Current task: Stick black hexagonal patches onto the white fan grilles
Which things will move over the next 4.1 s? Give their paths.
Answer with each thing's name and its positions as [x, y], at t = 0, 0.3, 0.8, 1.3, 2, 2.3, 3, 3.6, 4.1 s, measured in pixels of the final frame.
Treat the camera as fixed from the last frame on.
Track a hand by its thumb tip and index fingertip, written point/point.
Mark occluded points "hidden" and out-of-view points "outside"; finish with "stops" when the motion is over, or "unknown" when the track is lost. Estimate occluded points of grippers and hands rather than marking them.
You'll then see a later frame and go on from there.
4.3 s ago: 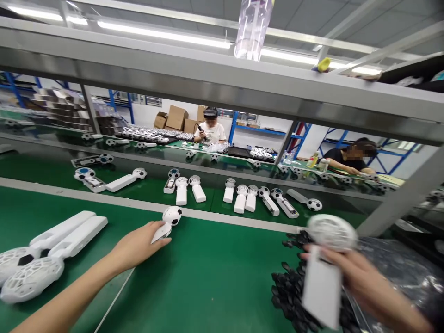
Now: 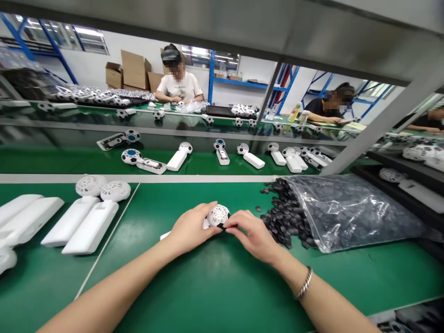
white soccer-ball handheld fan: [210, 220] [204, 224] [210, 225] [212, 207] [218, 213] [218, 212] [218, 215] [221, 213] [223, 217]
left hand: [219, 228]/[217, 203] [214, 234]/[213, 212] [209, 228]/[219, 215] [215, 236]/[222, 206] [223, 239]/[227, 219] [223, 239]/[227, 219] [226, 241]/[227, 221] [210, 236]/[221, 215] [214, 233]/[221, 215]
right hand: [228, 229]/[224, 228] [233, 220]/[228, 217] [239, 214]/[235, 212] [237, 218]/[233, 219] [226, 235]/[228, 232] [226, 236]/[230, 234] [251, 208]/[250, 203] [252, 207]/[248, 205] [225, 228]/[223, 229]

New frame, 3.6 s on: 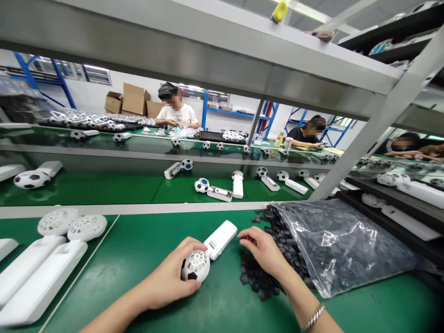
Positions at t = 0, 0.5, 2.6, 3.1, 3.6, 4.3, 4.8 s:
white handheld fan with round grille: [52, 273] [52, 273] [152, 263] [194, 262] [196, 258] [194, 255] [194, 250]
left hand: [195, 284]/[208, 254] [200, 279]/[208, 253] [153, 273]/[169, 231] [206, 271]/[207, 232] [209, 265]/[211, 236] [191, 259]/[212, 236] [188, 256]/[212, 236]
right hand: [243, 240]/[239, 238] [212, 271]/[210, 274] unknown

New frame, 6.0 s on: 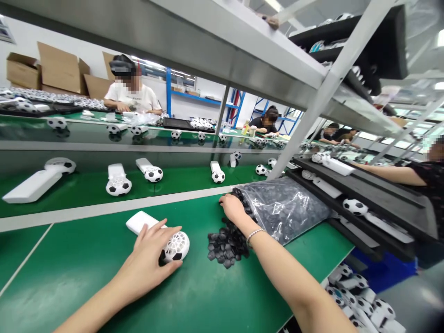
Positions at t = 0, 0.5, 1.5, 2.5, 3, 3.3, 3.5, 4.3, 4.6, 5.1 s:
white handheld fan with round grille: [164, 239] [162, 232] [167, 230] [180, 232] [184, 241] stops
left hand: [180, 257]/[182, 230] [173, 252]/[178, 231] [176, 256]/[183, 241] [174, 266]/[183, 235] [167, 264]/[181, 234] [173, 266]/[181, 236] [173, 262]/[181, 237] [175, 267]/[181, 239] [178, 267]/[183, 237] [177, 261]/[182, 238]
right hand: [220, 203]/[220, 202] [197, 226]/[194, 225] [179, 246]/[184, 245] [220, 215]/[217, 210] [185, 248]/[179, 251] [179, 257]/[170, 262] [176, 254]/[177, 254] [178, 252]/[184, 252] [180, 253]/[185, 254] [178, 250]/[182, 249]

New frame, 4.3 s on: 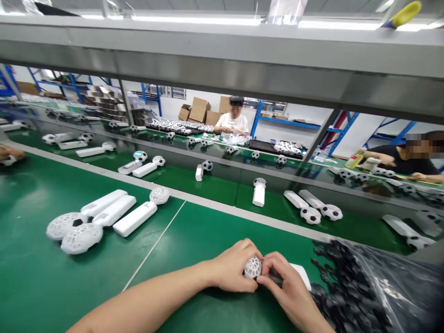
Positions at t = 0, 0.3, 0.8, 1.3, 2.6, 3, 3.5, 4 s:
white handheld fan with round grille: [140, 214] [140, 214] [140, 214] [140, 214] [140, 214] [175, 216] [255, 255] [256, 257]
left hand: [255, 289]/[265, 264] [257, 292]/[266, 263] [258, 284]/[266, 263] [256, 276]/[265, 263] [205, 206]/[198, 186] [192, 219]/[191, 197] [270, 270]/[268, 240] [272, 272]/[270, 241]
right hand: [260, 275]/[266, 280] [261, 278]/[265, 282] [260, 272]/[264, 275] [258, 270]/[263, 274] [319, 276]/[312, 270] [316, 267]/[310, 264] [290, 264]/[284, 259] [275, 275]/[267, 273]

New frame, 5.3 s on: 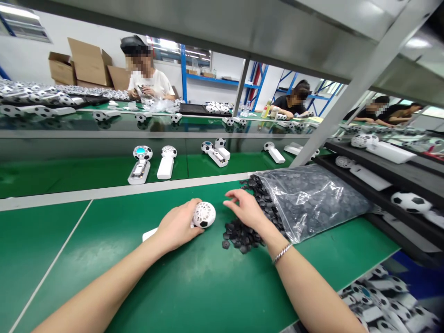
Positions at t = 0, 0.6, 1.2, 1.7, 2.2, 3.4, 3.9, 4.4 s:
white handheld fan with round grille: [191, 221] [188, 213] [188, 215] [188, 215] [187, 213] [200, 212] [200, 209] [202, 208]
left hand: [203, 226]/[204, 204] [187, 220]/[206, 200] [205, 233]/[207, 202] [207, 231]/[206, 201] [212, 230]/[207, 205] [208, 237]/[212, 211] stops
right hand: [226, 203]/[225, 198] [226, 209]/[223, 210] [217, 220]/[208, 216] [218, 214]/[216, 213] [212, 224]/[211, 224] [233, 202]/[231, 201] [210, 231]/[213, 230] [205, 232]/[214, 225]

